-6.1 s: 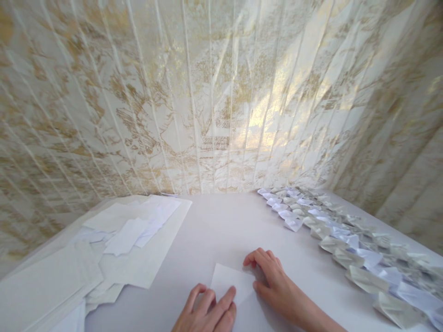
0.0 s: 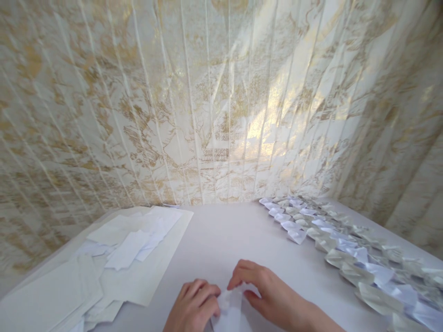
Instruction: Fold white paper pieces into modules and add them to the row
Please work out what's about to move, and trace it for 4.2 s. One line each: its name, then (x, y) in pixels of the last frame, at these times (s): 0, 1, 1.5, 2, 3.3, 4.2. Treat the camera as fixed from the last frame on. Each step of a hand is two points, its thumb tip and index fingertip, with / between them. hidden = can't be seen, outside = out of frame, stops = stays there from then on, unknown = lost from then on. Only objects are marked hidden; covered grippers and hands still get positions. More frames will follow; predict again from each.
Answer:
small white folding paper: (228, 309) (231, 309) (230, 309) (229, 309) (229, 318) (232, 317)
right hand: (257, 298)/(229, 298) (249, 321)/(227, 304) (244, 309)/(230, 309) (245, 317)/(230, 306) (239, 305)/(238, 313) (253, 301)/(237, 304)

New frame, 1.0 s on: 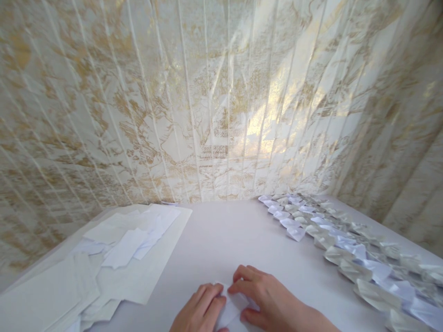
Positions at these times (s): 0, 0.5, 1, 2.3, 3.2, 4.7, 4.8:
small white folding paper: (229, 306) (228, 306) (227, 305) (227, 314) (230, 314) (226, 289) (224, 292)
right hand: (247, 317)/(225, 301) (243, 306)/(229, 306) (243, 313)/(228, 303) (237, 301)/(236, 310) (251, 298)/(235, 301) (230, 310)/(235, 301) (236, 300)/(238, 300)

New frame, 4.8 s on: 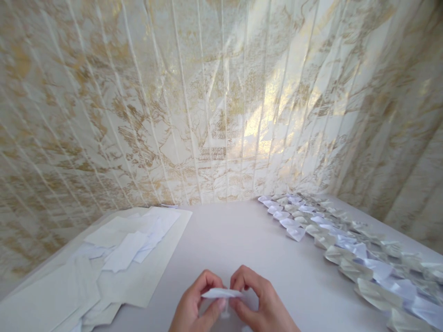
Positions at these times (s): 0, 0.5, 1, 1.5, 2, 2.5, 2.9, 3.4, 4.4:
small white folding paper: (223, 294) (227, 303) (227, 295) (227, 295) (227, 293) (234, 294) (224, 295) (225, 293) (234, 300)
left hand: (223, 296)/(218, 293) (205, 323)/(217, 318) (210, 299)/(212, 312) (211, 299)/(216, 300) (214, 300)/(224, 300) (216, 306)/(223, 299) (208, 308)/(223, 303) (214, 293)/(220, 299) unknown
right hand: (236, 302)/(238, 302) (243, 302)/(241, 306) (242, 286)/(244, 296) (245, 288)/(239, 286) (236, 296)/(232, 284) (258, 292)/(241, 281) (240, 310)/(226, 299) (237, 297)/(227, 296) (237, 293)/(226, 294)

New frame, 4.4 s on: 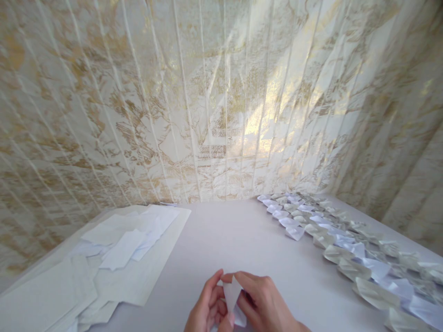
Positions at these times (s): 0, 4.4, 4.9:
small white folding paper: (233, 299) (227, 307) (228, 298)

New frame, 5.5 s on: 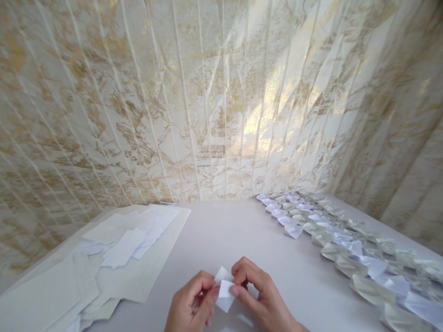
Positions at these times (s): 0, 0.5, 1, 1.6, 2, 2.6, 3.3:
left hand: (220, 287)/(218, 302) (214, 282)/(203, 301) (225, 290)/(211, 309) (227, 293)/(211, 309) (223, 281)/(221, 309) (231, 296)/(232, 301) (229, 292)/(226, 301)
right hand: (233, 286)/(239, 298) (232, 286)/(240, 296) (231, 284)/(230, 286) (225, 289)/(229, 300) (229, 285)/(235, 297) (230, 278)/(240, 291) (228, 285)/(237, 285)

